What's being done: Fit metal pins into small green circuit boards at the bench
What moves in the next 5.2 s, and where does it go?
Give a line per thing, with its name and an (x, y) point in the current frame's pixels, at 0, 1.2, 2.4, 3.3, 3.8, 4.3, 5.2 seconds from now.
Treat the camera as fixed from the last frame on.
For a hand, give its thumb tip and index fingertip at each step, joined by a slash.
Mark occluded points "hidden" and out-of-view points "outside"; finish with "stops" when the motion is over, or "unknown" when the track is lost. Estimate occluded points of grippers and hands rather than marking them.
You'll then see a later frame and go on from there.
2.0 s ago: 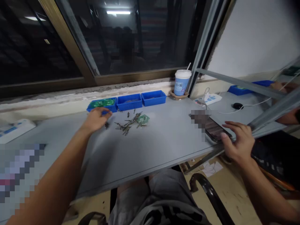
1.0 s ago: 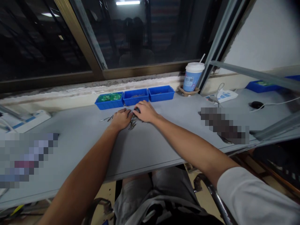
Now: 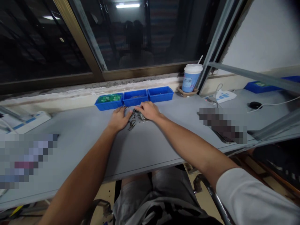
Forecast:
small green circuit board: (142, 116) (134, 111) (135, 109) (110, 100) hidden hidden hidden
left hand: (132, 111)/(128, 108) (130, 114)/(130, 110) (132, 108)/(128, 105) (112, 100)/(107, 101) (134, 117)/(134, 109) (135, 112)/(131, 104) (132, 110)/(127, 106)
right hand: (134, 106)/(140, 109) (136, 110)/(135, 108) (136, 107)/(136, 104) (136, 117)/(138, 112) (139, 115)/(138, 114) (134, 111)/(136, 109) (137, 110)/(139, 108)

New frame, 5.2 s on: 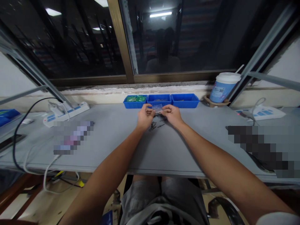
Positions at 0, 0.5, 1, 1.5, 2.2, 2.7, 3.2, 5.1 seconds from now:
small clear plastic bag: (157, 109) (153, 105) (156, 98) (158, 99) hidden hidden hidden hidden
left hand: (155, 111)/(151, 107) (150, 106)/(152, 104) (157, 101)/(155, 93) (151, 114)/(154, 112) (159, 116)/(162, 110) (157, 110)/(160, 108) (158, 111)/(160, 112) (175, 102)/(175, 100)
right hand: (160, 112)/(162, 110) (166, 112)/(164, 110) (163, 114)/(163, 112) (163, 115)/(162, 115) (159, 113)/(158, 112) (161, 105)/(162, 114) (161, 107)/(163, 115) (161, 117)/(160, 108)

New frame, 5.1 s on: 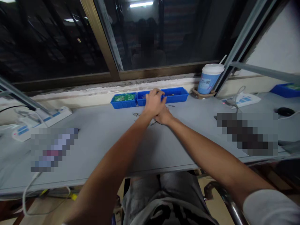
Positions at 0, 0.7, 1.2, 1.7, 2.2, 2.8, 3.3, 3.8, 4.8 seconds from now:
single metal pin: (172, 106) (170, 105) (169, 104) (165, 98) hidden hidden hidden hidden hidden
left hand: (165, 98)/(165, 95) (142, 109)/(142, 107) (144, 110)/(145, 109) (144, 110)/(145, 109) (144, 110)/(145, 109) (154, 117)/(151, 110) (155, 116)/(154, 112) (151, 111)/(153, 111) (149, 108)/(148, 103)
right hand: (153, 115)/(151, 105) (168, 109)/(166, 107) (169, 110)/(167, 108) (164, 98)/(163, 99) (165, 89)/(166, 86) (152, 115)/(153, 112) (153, 114)/(153, 111) (158, 114)/(155, 108) (152, 109)/(153, 103)

